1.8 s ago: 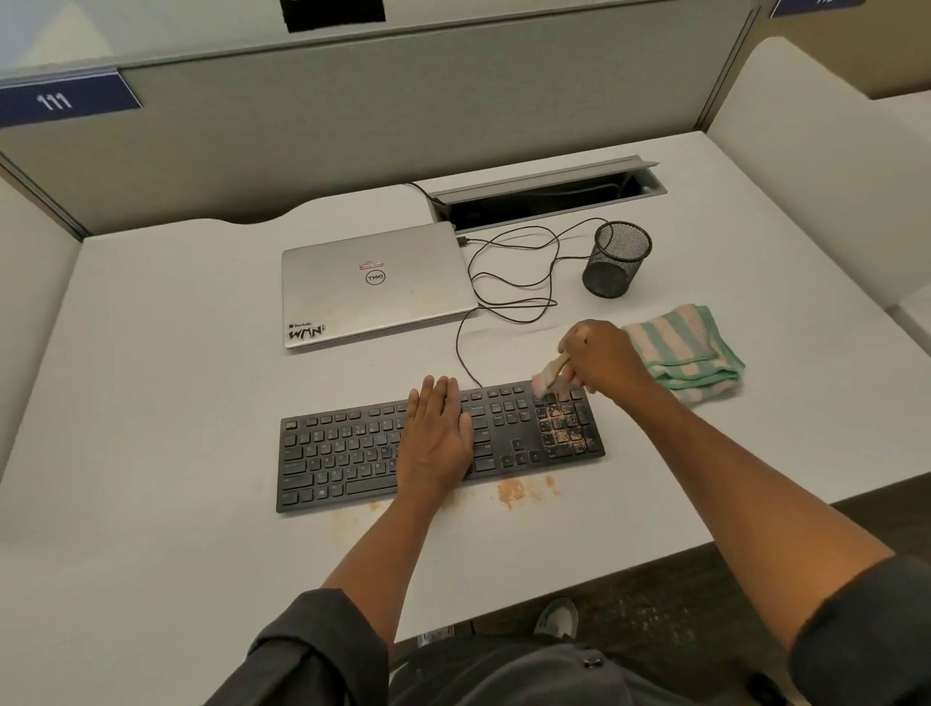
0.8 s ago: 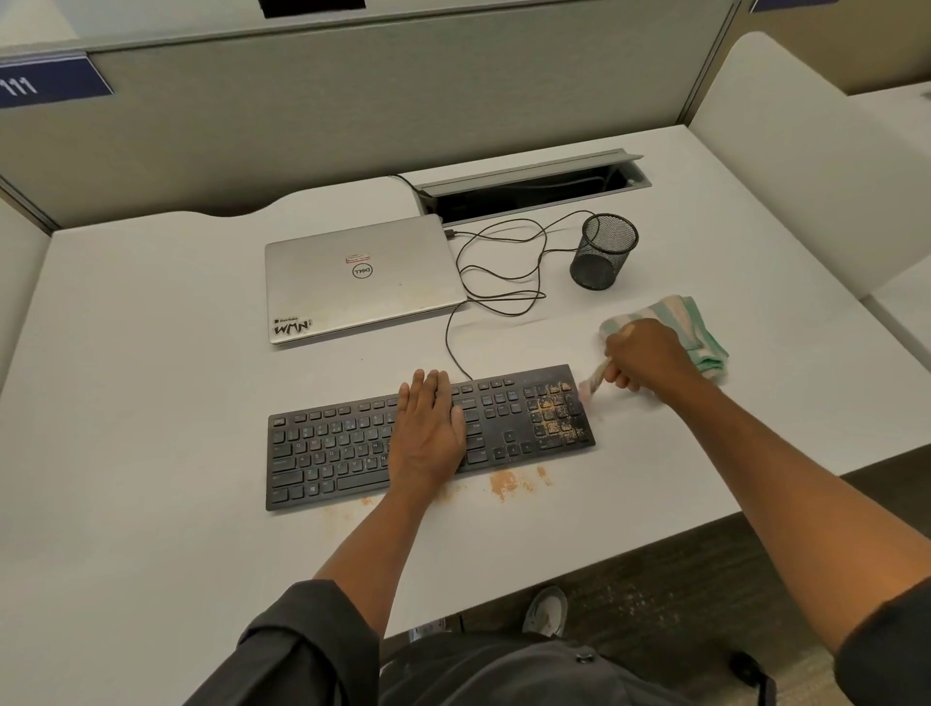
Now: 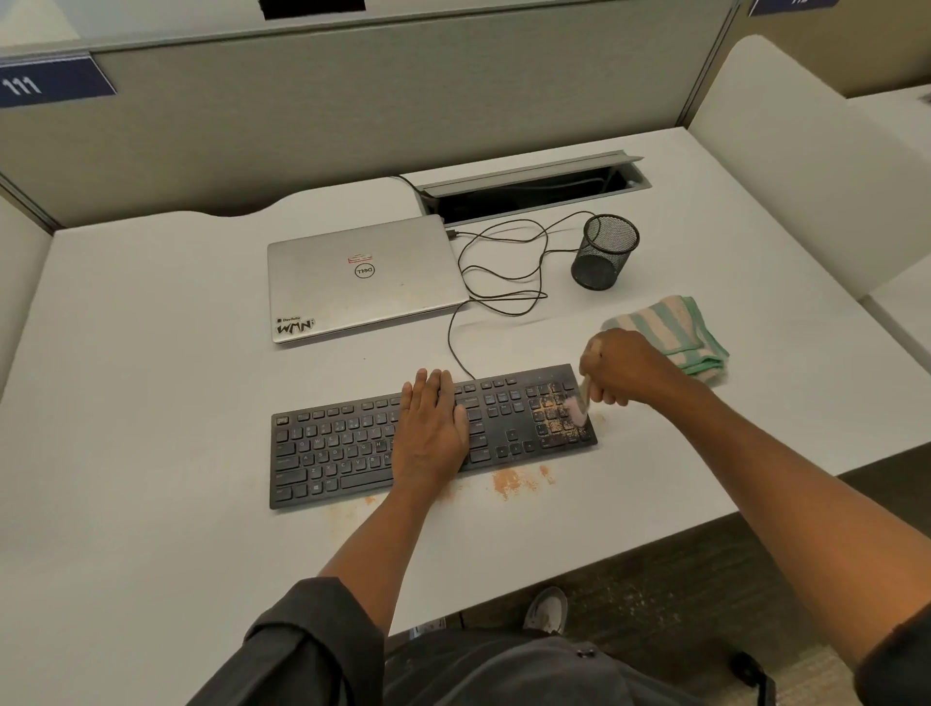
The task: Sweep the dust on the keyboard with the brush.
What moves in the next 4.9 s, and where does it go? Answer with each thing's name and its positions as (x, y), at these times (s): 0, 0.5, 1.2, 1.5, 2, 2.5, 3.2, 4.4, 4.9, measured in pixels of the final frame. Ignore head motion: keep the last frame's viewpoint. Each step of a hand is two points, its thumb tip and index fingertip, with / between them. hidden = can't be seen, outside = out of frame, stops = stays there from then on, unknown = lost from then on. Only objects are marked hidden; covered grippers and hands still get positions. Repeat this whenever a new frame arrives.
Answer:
small wooden-handled brush: (582, 397) (587, 409) (595, 404) (600, 410) (573, 372) (561, 368) (538, 376) (563, 381) (556, 368)
right hand: (591, 363)/(589, 383) (599, 373)/(595, 394) (616, 383)/(604, 398) (618, 392)/(609, 411) (586, 349)/(581, 362) (568, 341)/(569, 353) (547, 350)/(547, 364) (579, 354)/(573, 364) (569, 346)/(561, 356)

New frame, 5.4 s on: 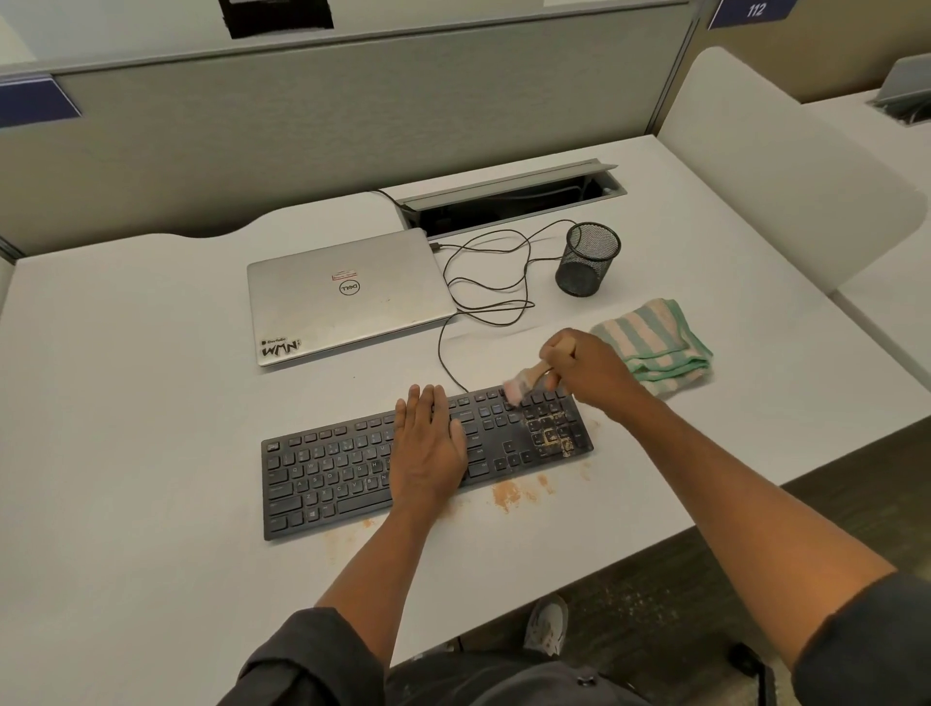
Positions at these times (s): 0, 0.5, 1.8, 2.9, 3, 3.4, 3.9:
small wooden-handled brush: (531, 377) (558, 384) (545, 421) (551, 431) (564, 426) (580, 425) (579, 393)
right hand: (551, 351)/(545, 362) (583, 355)/(574, 367) (556, 381)/(552, 396) (580, 453)/(556, 434) (594, 450)/(571, 427) (607, 450)/(585, 428) (590, 375)/(585, 385)

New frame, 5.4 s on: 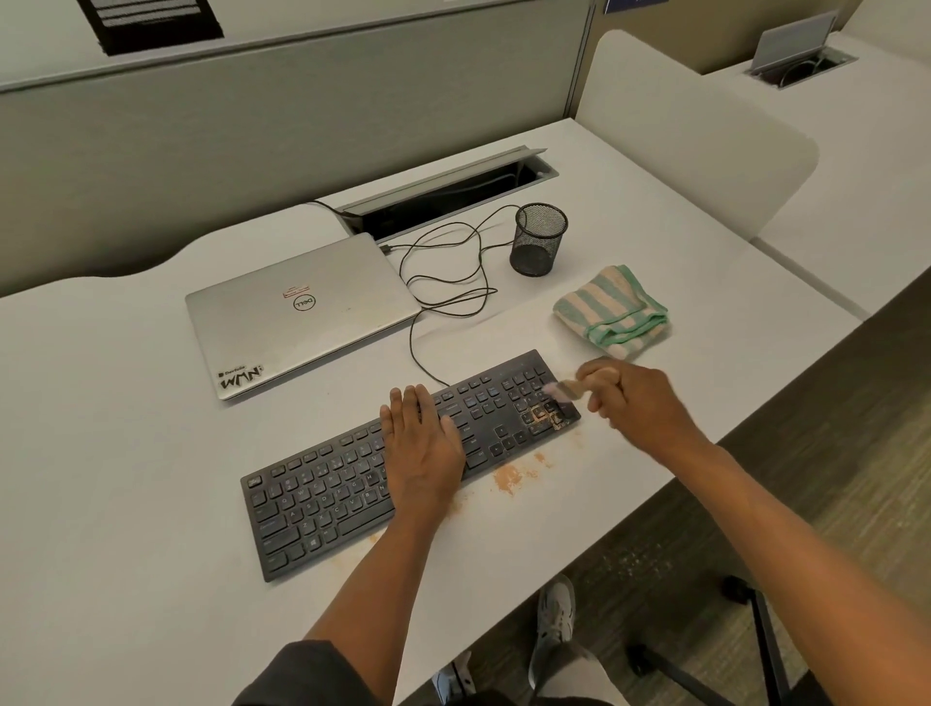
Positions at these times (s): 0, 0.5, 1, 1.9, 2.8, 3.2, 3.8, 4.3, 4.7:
small wooden-handled brush: (572, 389) (552, 414) (547, 419) (529, 374) (535, 392) (565, 389) (564, 401) (577, 400) (585, 401)
right hand: (591, 372)/(579, 389) (572, 442)/(549, 421) (566, 442)/(546, 419) (545, 353)/(540, 372) (549, 365)/(540, 382) (584, 364)/(573, 377) (584, 383)/(569, 392) (605, 412)/(585, 397) (611, 412)/(593, 398)

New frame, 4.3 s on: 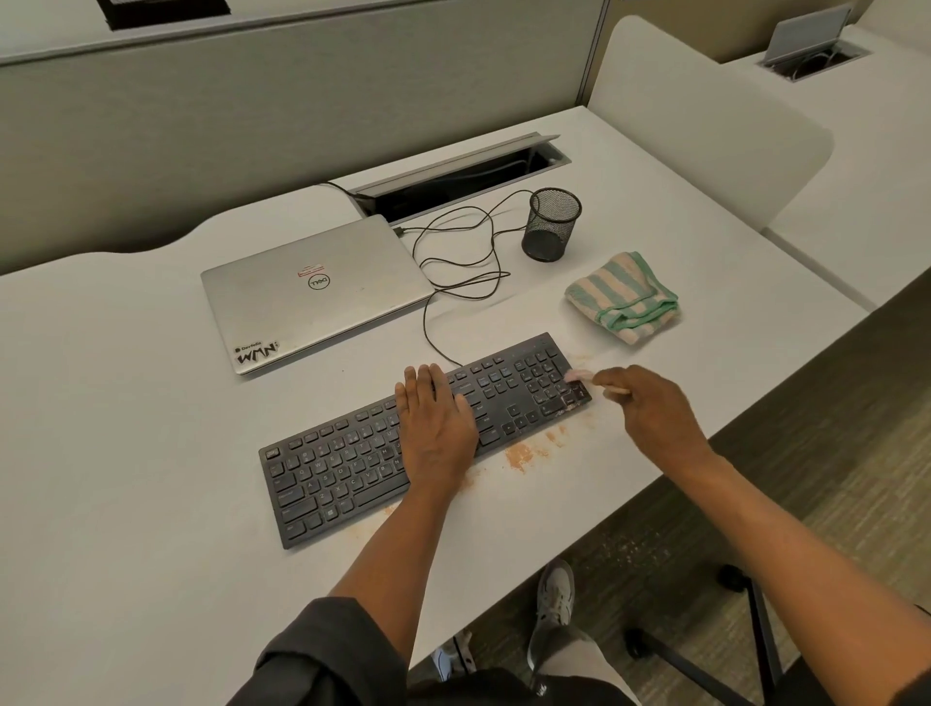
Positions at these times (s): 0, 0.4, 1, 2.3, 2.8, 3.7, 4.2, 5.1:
small wooden-handled brush: (589, 380) (598, 381) (581, 374) (582, 389) (567, 371) (563, 363) (557, 399) (542, 388)
right hand: (617, 392)/(597, 377) (623, 392)/(606, 378) (605, 370)/(597, 383) (595, 352)/(589, 366) (579, 340)/(574, 356) (566, 356)/(557, 371) (578, 407)/(546, 395) (555, 382)/(537, 382)

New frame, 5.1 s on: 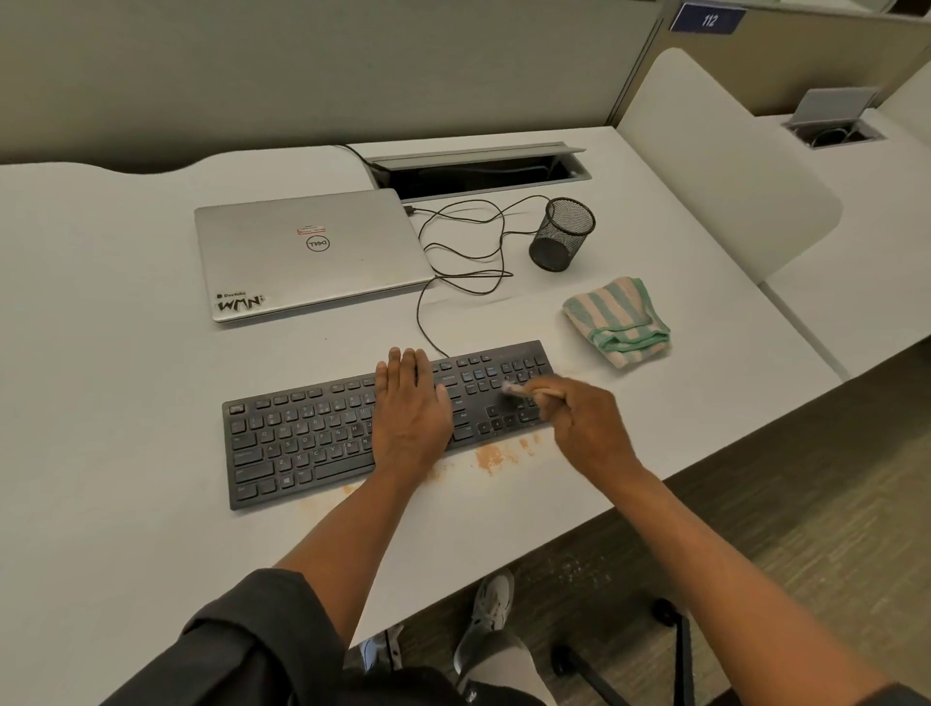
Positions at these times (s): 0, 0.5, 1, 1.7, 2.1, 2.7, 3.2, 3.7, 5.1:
small wooden-handled brush: (527, 393) (523, 363) (546, 409) (540, 413) (519, 419) (538, 391) (547, 404) (563, 400) (581, 382)
right hand: (540, 390)/(523, 386) (536, 351)/(524, 358) (564, 381)/(564, 402) (567, 395)/(549, 402) (544, 391)/(531, 411) (566, 374)/(548, 385) (580, 385)/(564, 394) (609, 373)/(597, 377) (595, 372)/(582, 381)

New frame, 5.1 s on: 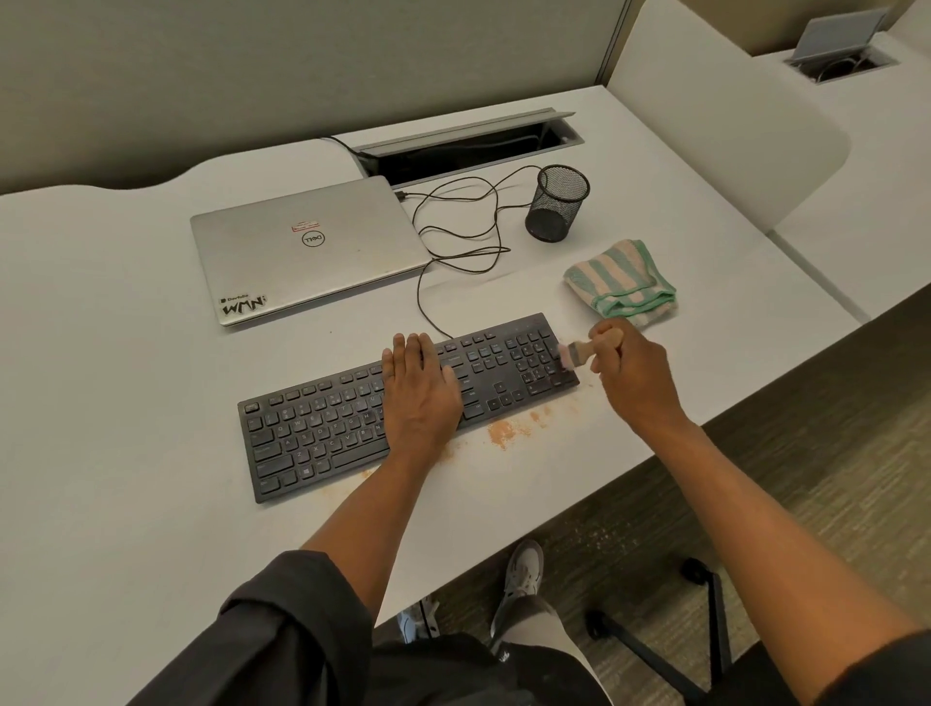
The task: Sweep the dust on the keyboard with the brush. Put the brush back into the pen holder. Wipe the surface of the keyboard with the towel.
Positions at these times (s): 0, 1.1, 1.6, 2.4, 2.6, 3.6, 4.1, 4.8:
small wooden-handled brush: (585, 349) (555, 361) (558, 353) (563, 326) (580, 272) (568, 236) (594, 221) (594, 221)
left hand: (443, 367)/(417, 336) (443, 367)/(417, 335) (445, 367)/(417, 336) (459, 350)/(440, 313) (503, 307)/(488, 286) (541, 271)/(522, 262) (558, 249)/(557, 241) (613, 274)/(583, 267)
right hand: (599, 338)/(587, 348) (578, 331)/(565, 346) (584, 343)/(567, 354) (597, 340)/(584, 331) (591, 305)/(594, 301) (547, 277)/(546, 284) (599, 247)/(596, 243) (617, 277)/(639, 243)

